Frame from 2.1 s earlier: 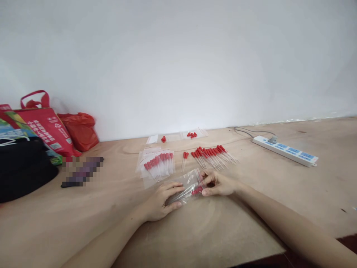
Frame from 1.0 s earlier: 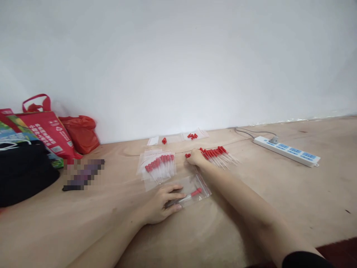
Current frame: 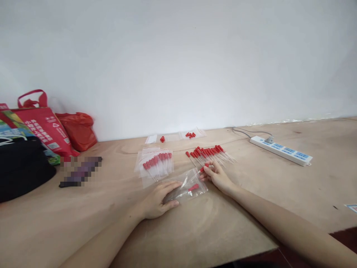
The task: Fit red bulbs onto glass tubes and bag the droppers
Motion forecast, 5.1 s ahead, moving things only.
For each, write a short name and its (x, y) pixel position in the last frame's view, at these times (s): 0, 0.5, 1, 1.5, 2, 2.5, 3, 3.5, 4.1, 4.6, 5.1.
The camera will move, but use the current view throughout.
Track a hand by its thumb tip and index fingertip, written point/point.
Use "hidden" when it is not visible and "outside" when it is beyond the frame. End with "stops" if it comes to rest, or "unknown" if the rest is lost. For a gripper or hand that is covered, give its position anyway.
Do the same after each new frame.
glass dropper with red bulb: (196, 176) (188, 187) (185, 189) stops
glass dropper with red bulb: (191, 159) (191, 159) (189, 158) (205, 161) (196, 173) (186, 185) stops
glass dropper with red bulb: hidden hidden hidden hidden (195, 159) (195, 159) (195, 159) (195, 158) (210, 166) (205, 166) (213, 163)
left hand: (178, 204)/(183, 185) (178, 203)/(184, 186) (177, 205)/(185, 195) (176, 206)/(184, 192) (177, 204)/(183, 183) (177, 204)/(183, 184) (177, 204)/(183, 187) (177, 205)/(185, 193) (177, 205)/(184, 189) (177, 205)/(184, 187) (177, 204)/(183, 186)
right hand: (203, 167)/(206, 166) (196, 180)/(195, 186) (188, 158)/(188, 155) (207, 153)/(212, 142) (202, 165)/(205, 163) (193, 181)/(196, 179) (193, 179)/(201, 185) (196, 160)/(194, 157) (212, 158)/(217, 147) (204, 161)/(209, 160) (215, 157)/(219, 157)

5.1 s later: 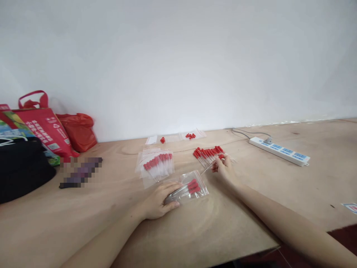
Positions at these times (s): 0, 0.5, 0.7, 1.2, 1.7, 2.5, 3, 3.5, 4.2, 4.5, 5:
glass dropper with red bulb: (213, 164) (194, 177) (190, 181) (188, 186) hidden hidden hidden hidden hidden hidden hidden
glass dropper with red bulb: hidden hidden hidden hidden (199, 158) (208, 165) (194, 175) (187, 182) (183, 183) (181, 182) hidden
left hand: (178, 204)/(184, 186) (179, 204)/(184, 184) (178, 204)/(183, 185) (178, 205)/(185, 189) (178, 205)/(185, 190) (178, 204)/(186, 193) (177, 203)/(187, 191) (177, 204)/(187, 193) (178, 204)/(187, 194) (178, 203)/(187, 194) (182, 191)/(186, 177)
right hand: (216, 157)/(219, 158) (197, 174)/(200, 173) (194, 176)/(193, 178) (194, 177)/(196, 183) (202, 158)/(201, 156) (205, 162)/(213, 153) (194, 172)/(198, 173) (192, 176)/(194, 179) (193, 180)/(200, 181) (194, 182)/(196, 183) (195, 186)/(198, 185)

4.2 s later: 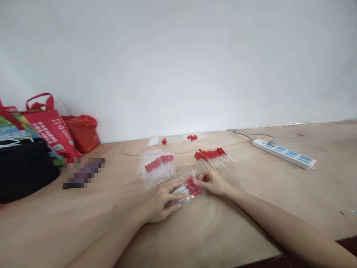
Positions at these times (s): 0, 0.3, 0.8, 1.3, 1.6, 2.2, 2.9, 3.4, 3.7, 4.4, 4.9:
clear zip bag: (186, 188) (186, 187) (186, 189) (182, 184) (162, 167) (157, 170) stops
clear zip bag: hidden hidden hidden hidden hidden hidden (138, 138) (181, 190) (182, 189) (181, 189) (185, 187)
glass dropper with red bulb: hidden hidden hidden hidden hidden hidden hidden (200, 160) (201, 160) (205, 161) (210, 170)
left hand: (179, 206)/(188, 197) (179, 205)/(188, 196) (183, 194)/(187, 180) (185, 177)/(182, 169) (166, 158)/(158, 157) (147, 155)/(141, 157) (142, 142)/(143, 138) (191, 213)/(198, 198) (183, 211)/(191, 194) (185, 210)/(191, 195) (189, 208)/(196, 193)
right hand: (195, 182)/(201, 183) (195, 184)/(198, 185) (197, 188)/(200, 187) (198, 178)/(197, 177) (200, 177)/(199, 176) (200, 179)/(199, 177) (200, 181)/(198, 179) (203, 177)/(202, 178) (202, 162)/(199, 160) (203, 159)/(203, 145) (207, 167)/(212, 157)

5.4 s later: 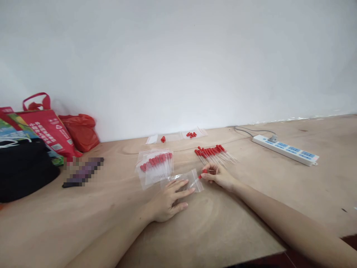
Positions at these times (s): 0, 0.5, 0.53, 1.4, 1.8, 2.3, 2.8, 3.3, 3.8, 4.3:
clear zip bag: (182, 185) (182, 186) (182, 186) (185, 185) (188, 185) stops
glass dropper with red bulb: (198, 178) (195, 183) (195, 183) (186, 190) (189, 188) stops
glass dropper with red bulb: hidden hidden hidden hidden hidden (203, 152) (215, 163) (202, 172) (190, 184) hidden
glass dropper with red bulb: hidden hidden hidden (198, 158) (198, 158) (198, 158) (198, 158) (198, 158) (198, 158) (182, 166)
left hand: (186, 205)/(194, 190) (181, 198)/(188, 181) (181, 198)/(187, 182) (179, 199)/(185, 191) (180, 196)/(187, 187) (178, 199)/(187, 190) (179, 199)/(187, 188) (178, 199)/(185, 184) (178, 199)/(186, 185) (178, 200)/(187, 189)
right hand: (201, 176)/(205, 173) (201, 185)/(204, 180) (201, 184)/(204, 179) (195, 185)/(199, 190) (205, 155)/(203, 157) (199, 145)/(200, 146) (222, 147)/(222, 150) (209, 161)/(211, 163) (198, 180)/(199, 185) (181, 166)/(183, 159)

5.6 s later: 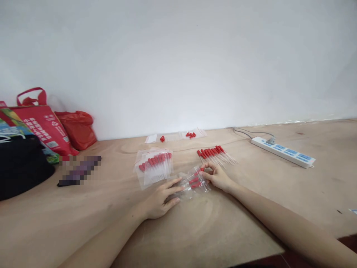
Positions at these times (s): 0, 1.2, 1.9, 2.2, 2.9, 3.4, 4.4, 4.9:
glass dropper with red bulb: (196, 175) (186, 180) (184, 179) (185, 180) hidden hidden hidden hidden
glass dropper with red bulb: (202, 159) (201, 157) (212, 164) (206, 166) (193, 179) (190, 182) (188, 182) hidden
right hand: (199, 173)/(203, 171) (200, 159)/(198, 155) (210, 163)/(218, 152) (206, 163)/(213, 159) (200, 179)/(201, 172) (199, 181)/(203, 176) (200, 180)/(202, 173) (210, 162)/(209, 161)

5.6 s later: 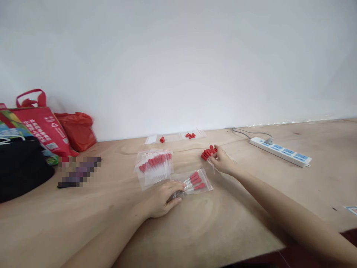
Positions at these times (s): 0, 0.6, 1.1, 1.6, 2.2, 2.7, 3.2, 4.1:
clear zip bag: (191, 184) (192, 181) (191, 181) (192, 183) (192, 183) (197, 175) (181, 162) (183, 161)
glass dropper with red bulb: (214, 161) (211, 170) (197, 182) (193, 185) (192, 185) hidden hidden hidden
left hand: (179, 200)/(186, 193) (180, 199)/(187, 192) (180, 200)/(188, 191) (180, 199)/(190, 191) (180, 199)/(190, 191) (155, 167)/(155, 163) (144, 157)/(141, 159) (180, 193)/(180, 195)
right hand: (209, 159)/(212, 148) (211, 164)/(214, 163) (203, 177)/(207, 177) (201, 181)/(208, 184) (203, 184)/(203, 169) (211, 168)/(201, 161) (181, 152)/(180, 150) (209, 164)/(211, 164)

